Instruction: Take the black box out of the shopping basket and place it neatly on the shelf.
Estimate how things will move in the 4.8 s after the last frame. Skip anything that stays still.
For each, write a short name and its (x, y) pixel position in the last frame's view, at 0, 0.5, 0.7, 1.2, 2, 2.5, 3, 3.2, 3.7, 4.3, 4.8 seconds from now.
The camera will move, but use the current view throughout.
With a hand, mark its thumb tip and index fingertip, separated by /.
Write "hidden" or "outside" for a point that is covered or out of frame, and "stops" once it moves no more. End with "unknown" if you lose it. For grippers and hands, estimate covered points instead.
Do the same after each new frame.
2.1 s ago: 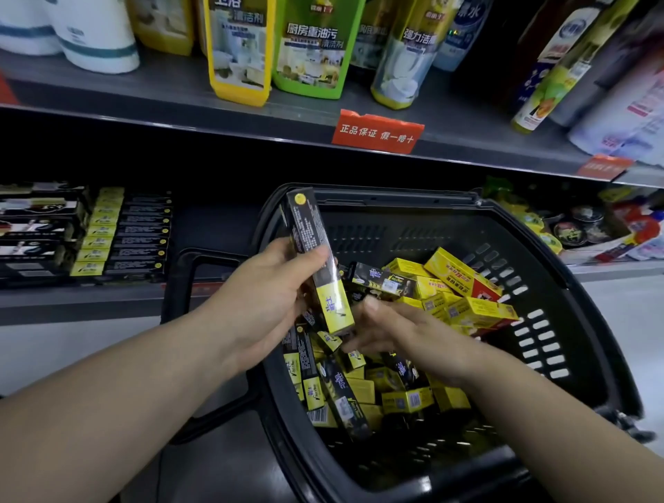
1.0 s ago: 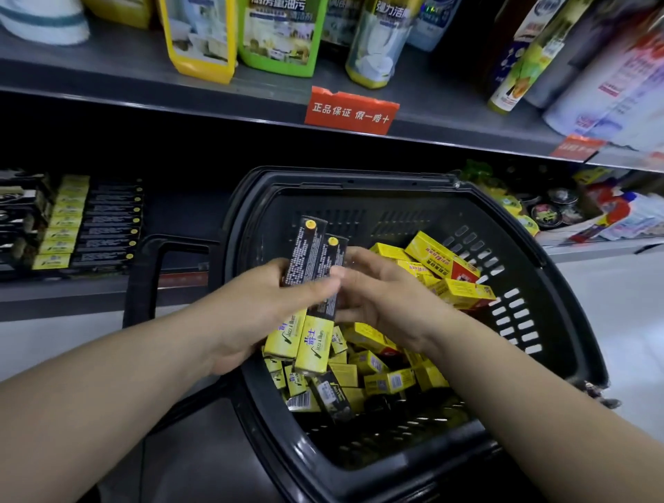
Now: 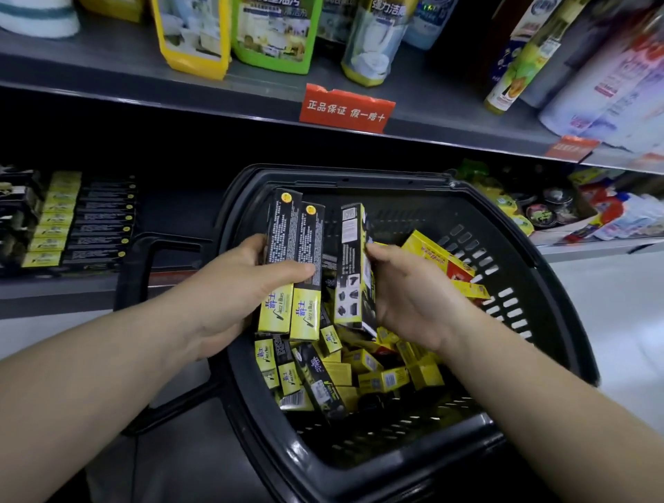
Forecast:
black and yellow box: (279, 259) (290, 267) (289, 269) (272, 260) (274, 256) (260, 251) (229, 233) (204, 231) (160, 237) outside outside
black and yellow box: (307, 270) (320, 278) (318, 277) (305, 265) (306, 263) (290, 260) (261, 244) (239, 239) (202, 245) outside outside
black and yellow box: (354, 268) (369, 277) (367, 275) (336, 268) (353, 257) (317, 262) (287, 246) (267, 242) (232, 245) outside outside
black and yellow box: hidden hidden hidden hidden hidden hidden (335, 288) (340, 261) (298, 273) (35, 204) (54, 229)
left hand: (320, 274)/(303, 242) (328, 279)/(322, 254) (327, 278)/(320, 253) (314, 266)/(311, 241) (312, 264)/(314, 239) (320, 284)/(293, 236) (288, 268)/(261, 223) (267, 265)/(246, 220) (227, 261)/(209, 225) outside outside
right hand: (359, 243)/(323, 242) (364, 228)/(325, 247) (367, 228)/(331, 249) (330, 273)/(319, 239) (350, 263)/(333, 256) (329, 251)/(319, 261) (335, 311)/(345, 275) (336, 267)/(347, 241) (270, 188)/(252, 174) (13, 230)/(22, 214) (73, 242)/(55, 217)

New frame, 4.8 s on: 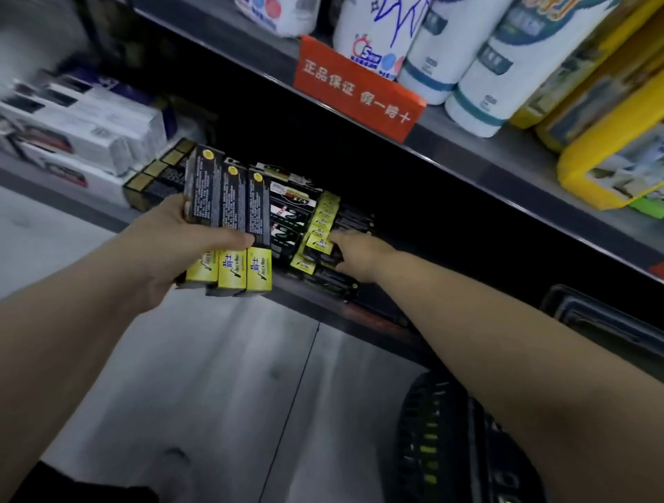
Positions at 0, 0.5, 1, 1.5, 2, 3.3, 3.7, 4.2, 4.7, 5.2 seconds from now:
black and yellow box: (202, 216) (232, 218) (248, 221) (233, 202) (256, 208) (252, 207) (287, 227) (291, 223) (319, 238) (342, 229)
black and yellow box: (232, 225) (256, 230) (275, 229) (263, 207) (282, 212) (345, 207) (340, 240) stops
black and yellow box: (258, 230) (278, 236) (298, 236) (363, 225) (338, 248) stops
black and yellow box: (334, 251) (327, 261) (332, 266) stops
left hand: (257, 250)/(244, 214) (277, 250)/(256, 215) (293, 252)/(281, 222) (284, 220)/(252, 199) (300, 223)/(271, 202) (278, 199)/(267, 212) (303, 224)/(283, 237) (298, 216)/(281, 224) (314, 225)/(304, 230) (291, 230)/(297, 215)
right hand: (337, 265)/(329, 236) (355, 280)/(335, 251) (288, 216)/(278, 210) (365, 211)/(378, 215) (341, 250)/(367, 251) (359, 229)/(376, 224) (357, 249)/(356, 239) (350, 254)/(354, 232) (325, 243)/(321, 220) (364, 241)/(358, 225)

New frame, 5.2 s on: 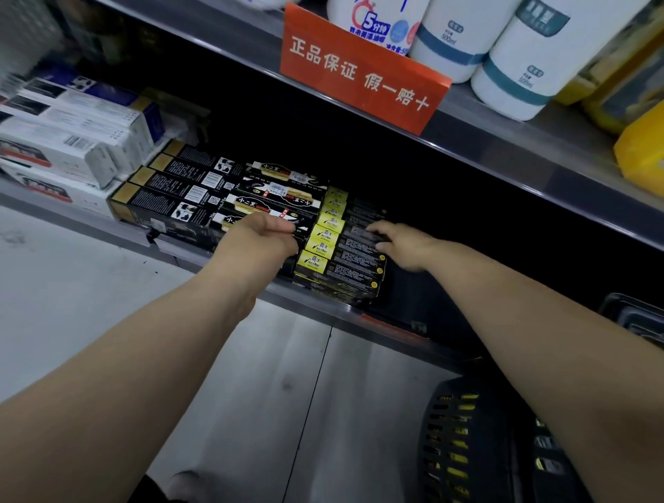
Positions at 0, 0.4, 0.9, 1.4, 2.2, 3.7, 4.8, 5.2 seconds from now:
black and yellow box: hidden hidden hidden (573, 451) outside outside (479, 367) (282, 252)
black and yellow box: hidden hidden hidden hidden hidden outside (498, 353) (308, 237)
black and yellow box: hidden hidden (624, 439) (624, 439) (624, 439) (575, 425) (555, 388) (418, 240)
left hand: (291, 242)/(297, 225) (361, 253)/(371, 241) (649, 494)/(663, 463) outside outside outside (571, 397)/(529, 370) (338, 242)/(316, 247)
right hand: (375, 243)/(367, 224) (385, 241)/(381, 224) outside (575, 471)/(570, 433) outside (610, 437)/(596, 418) (521, 297)/(512, 253) (437, 212)/(441, 221)

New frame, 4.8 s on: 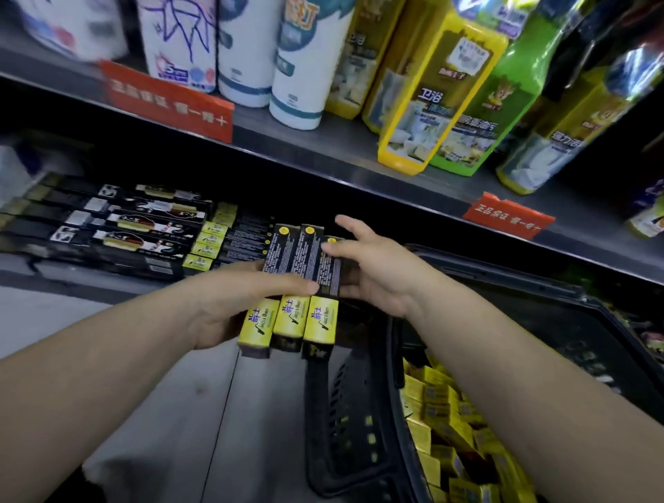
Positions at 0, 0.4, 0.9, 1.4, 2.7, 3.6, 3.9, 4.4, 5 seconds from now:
black and yellow box: (270, 288) (145, 245) (157, 247) (176, 248) (195, 240) (246, 212) stops
black and yellow box: (299, 284) (172, 233) (181, 235) (199, 237) (246, 219) stops
black and yellow box: (325, 295) (273, 227) (247, 220) (241, 226) stops
left hand: (322, 293)/(316, 290) (190, 230)/(180, 240) (197, 236)/(164, 229) (208, 242)/(201, 236) (212, 229)/(193, 228) (215, 229)/(211, 213) (252, 233)/(252, 226) (402, 327)/(417, 323) (429, 359)/(444, 349)
right hand: (319, 246)/(323, 222) (289, 205)/(292, 212) (259, 196)/(269, 203) (243, 229)/(235, 209) (247, 236)/(237, 193) (263, 220)/(256, 207) (262, 228)/(262, 220) (437, 306)/(426, 307) (411, 380)/(424, 378)

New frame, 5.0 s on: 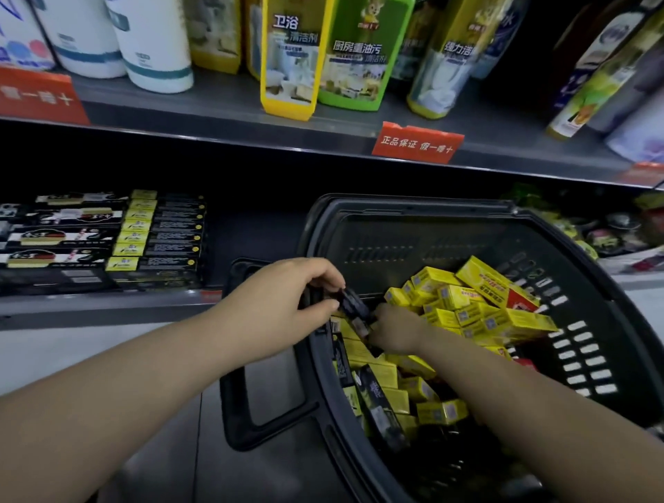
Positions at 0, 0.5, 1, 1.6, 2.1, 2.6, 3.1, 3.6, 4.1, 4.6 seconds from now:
black and yellow box: (356, 313) (329, 271) (333, 274) (334, 270) (331, 265) (356, 291) (358, 293) (307, 269) (280, 261) (151, 253)
black and yellow box: (379, 408) (379, 408) (388, 392) (376, 274) (410, 272) (409, 286) (390, 284) (338, 258) (307, 244) (167, 228)
black and yellow box: (345, 373) (345, 373) (345, 373) (345, 373) (345, 373) (345, 373) (336, 354) (331, 345) (357, 237) (210, 242)
left hand: (343, 300)/(355, 287) (347, 259)/(337, 255) (354, 260)/(349, 253) (345, 245)/(359, 266) (347, 245)/(354, 254) (376, 274)/(386, 278) (397, 299)/(391, 283) (345, 267)/(337, 259) (316, 259)/(317, 259) (200, 227)/(201, 240)
right hand: (362, 326)/(377, 322) (345, 364)/(352, 333) (385, 388)/(382, 330) (343, 338)/(351, 234) (400, 238)/(368, 251) (398, 231)/(376, 232) (387, 228)/(376, 207) (314, 356)/(341, 340) (357, 201)/(341, 212) (179, 219)/(197, 186)

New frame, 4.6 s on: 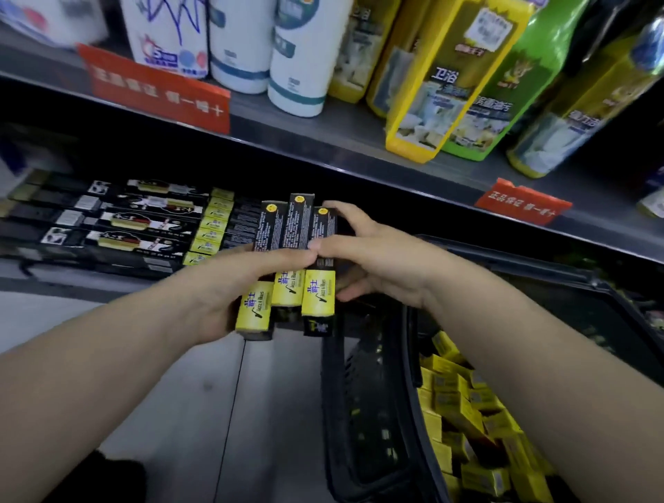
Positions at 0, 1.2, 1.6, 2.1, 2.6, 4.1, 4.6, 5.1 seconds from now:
black and yellow box: (262, 270) (182, 236) (187, 238) (203, 242) (153, 229) (242, 217) (236, 232) (236, 232)
black and yellow box: (294, 252) (200, 222) (203, 223) (227, 231) (229, 241) (222, 249) stops
black and yellow box: (321, 270) (248, 193) stops
left hand: (314, 253)/(308, 264) (217, 222)/(202, 226) (220, 224)/(205, 225) (236, 234)/(232, 236) (173, 209)/(161, 217) (183, 237)/(181, 240) unknown
right hand: (305, 245)/(312, 210) (262, 186)/(261, 188) (259, 195)/(262, 186) (235, 251)/(211, 185) (244, 255)/(254, 233) (254, 223)/(258, 210) (257, 278)/(242, 230) (249, 276)/(248, 229)

